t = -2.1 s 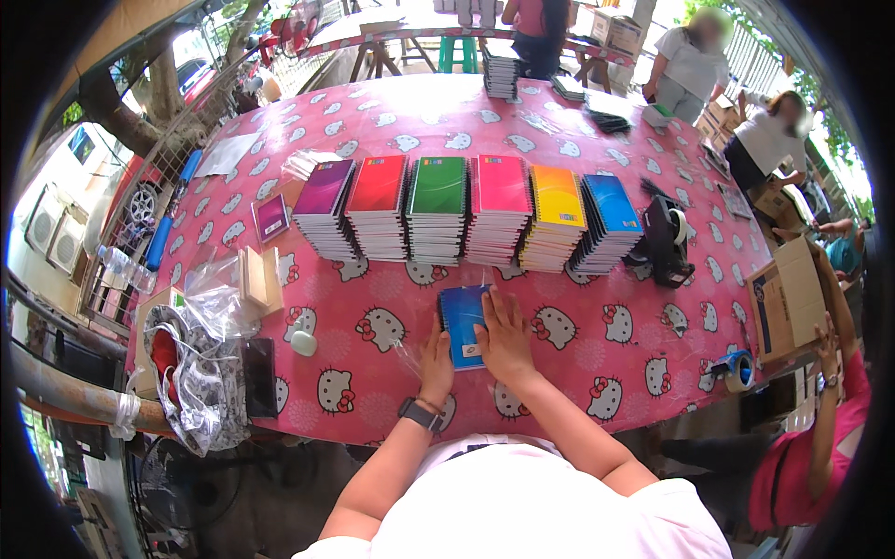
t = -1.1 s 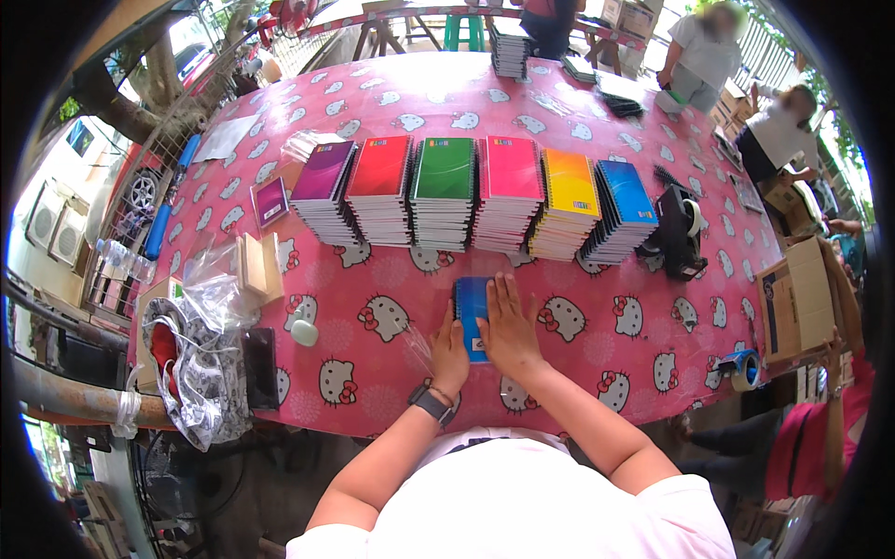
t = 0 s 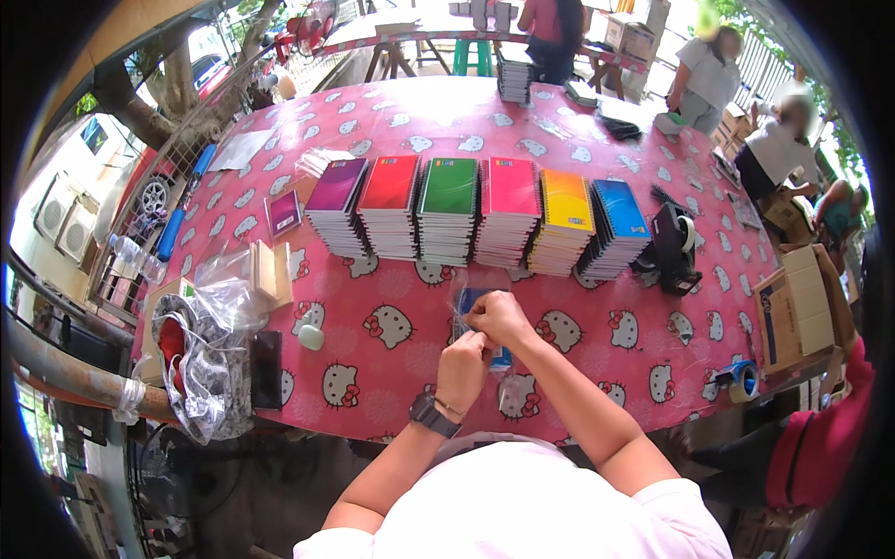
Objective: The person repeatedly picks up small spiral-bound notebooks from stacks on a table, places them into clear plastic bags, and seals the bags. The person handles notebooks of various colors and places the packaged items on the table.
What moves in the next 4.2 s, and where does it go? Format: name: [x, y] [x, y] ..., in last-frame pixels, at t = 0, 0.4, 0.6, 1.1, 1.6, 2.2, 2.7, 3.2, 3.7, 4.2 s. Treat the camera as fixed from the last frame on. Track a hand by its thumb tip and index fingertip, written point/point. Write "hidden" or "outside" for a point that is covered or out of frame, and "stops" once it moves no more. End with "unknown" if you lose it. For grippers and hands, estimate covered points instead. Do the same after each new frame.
piece of clear tape: hidden hidden hidden hidden hidden hidden hidden [690, 249] [551, 287] hidden
left hand: [482, 348]/[486, 343] [474, 360]/[481, 354] [441, 316]/[439, 313] [437, 292]/[438, 273] [466, 338]/[456, 299] [487, 348]/[480, 303] unknown
right hand: [461, 313]/[476, 321] [460, 332]/[474, 323] [472, 320]/[475, 320] [478, 322]/[477, 323] [493, 369]/[495, 307] [472, 367]/[477, 298] [602, 334]/[606, 336] [697, 251]/[694, 256] [559, 287]/[561, 295] [530, 351]/[526, 333]

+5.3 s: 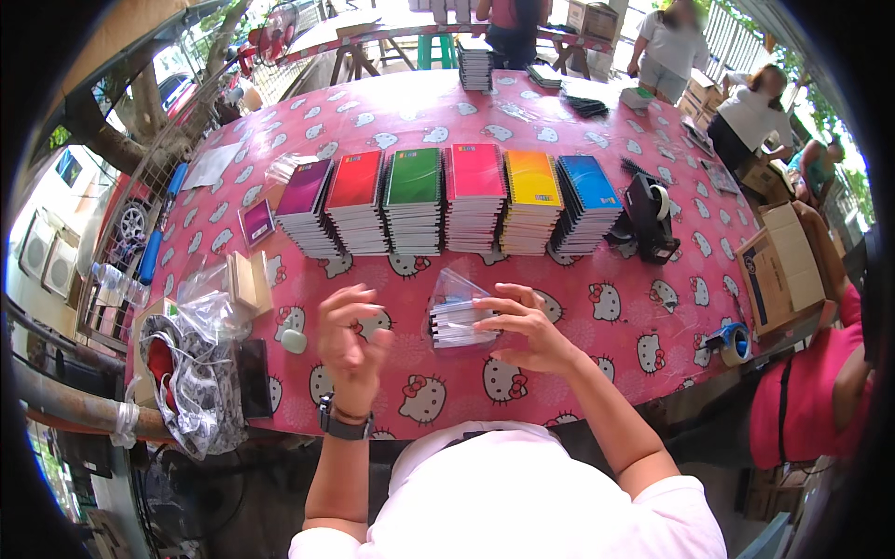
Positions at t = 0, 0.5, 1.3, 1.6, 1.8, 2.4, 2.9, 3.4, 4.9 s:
piece of clear tape: hidden hidden [669, 233] [665, 259] [613, 246] [523, 303] hidden hidden hidden
left hand: [409, 339]/[403, 321] [435, 372]/[465, 332] [440, 374]/[464, 340] [440, 372]/[466, 338] [440, 376]/[471, 334] [447, 374]/[466, 323] [462, 347]/[462, 308] [456, 329]/[426, 293] [485, 384]/[467, 330]
right hand: [497, 358]/[477, 328] [498, 374]/[463, 348] [665, 228]/[668, 239] [667, 247]/[666, 254] [609, 248]/[611, 258] [513, 311]/[532, 292] [492, 327]/[483, 305] [472, 341]/[480, 326] [667, 235]/[671, 235]

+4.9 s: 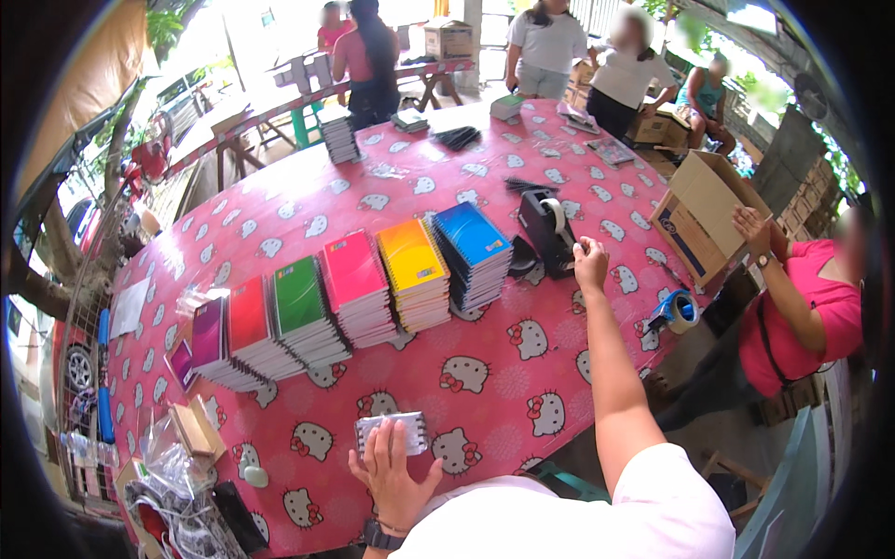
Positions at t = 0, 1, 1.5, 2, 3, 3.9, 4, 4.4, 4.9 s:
blue-topped spiral notebook bundle in clear plastic wrap: [392, 435] [396, 429] [394, 429] [406, 408] [403, 420] [419, 426] [406, 426] stops
piece of clear tape: [573, 243] [377, 415] hidden hidden hidden hidden hidden hidden hidden
left hand: [435, 465]/[395, 427] [432, 458]/[403, 418] [431, 459]/[379, 416] [408, 446]/[347, 398] [419, 467]/[349, 432] [415, 482]/[402, 434] [419, 480]/[409, 431] [415, 473]/[410, 431] [413, 474]/[409, 433]
right hand: [566, 243]/[571, 240] [387, 421]/[398, 401] [411, 391]/[416, 386] [448, 453]/[427, 426] [442, 443]/[429, 385] [466, 441]/[412, 444] [460, 446]/[408, 447] [464, 416]/[430, 394] [567, 237]/[571, 247]

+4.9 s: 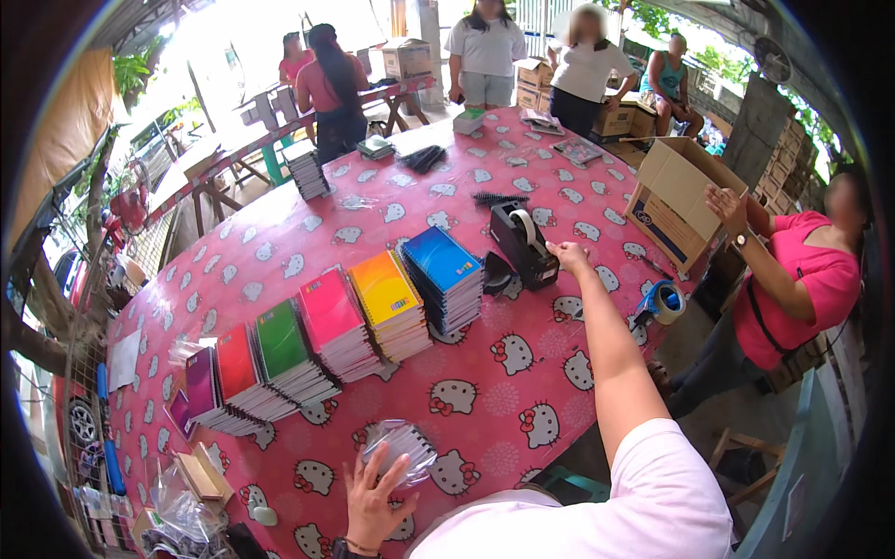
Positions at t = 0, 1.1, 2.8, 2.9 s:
piece of clear tape: [545, 246] [406, 426] hidden hidden
left hand: [415, 497]/[405, 459] [414, 506]/[406, 454] [408, 469]/[399, 438] [408, 469]/[400, 440]
right hand: [544, 244]/[550, 253] [406, 446]/[422, 410] [433, 472]/[402, 442] [431, 471]/[405, 442]

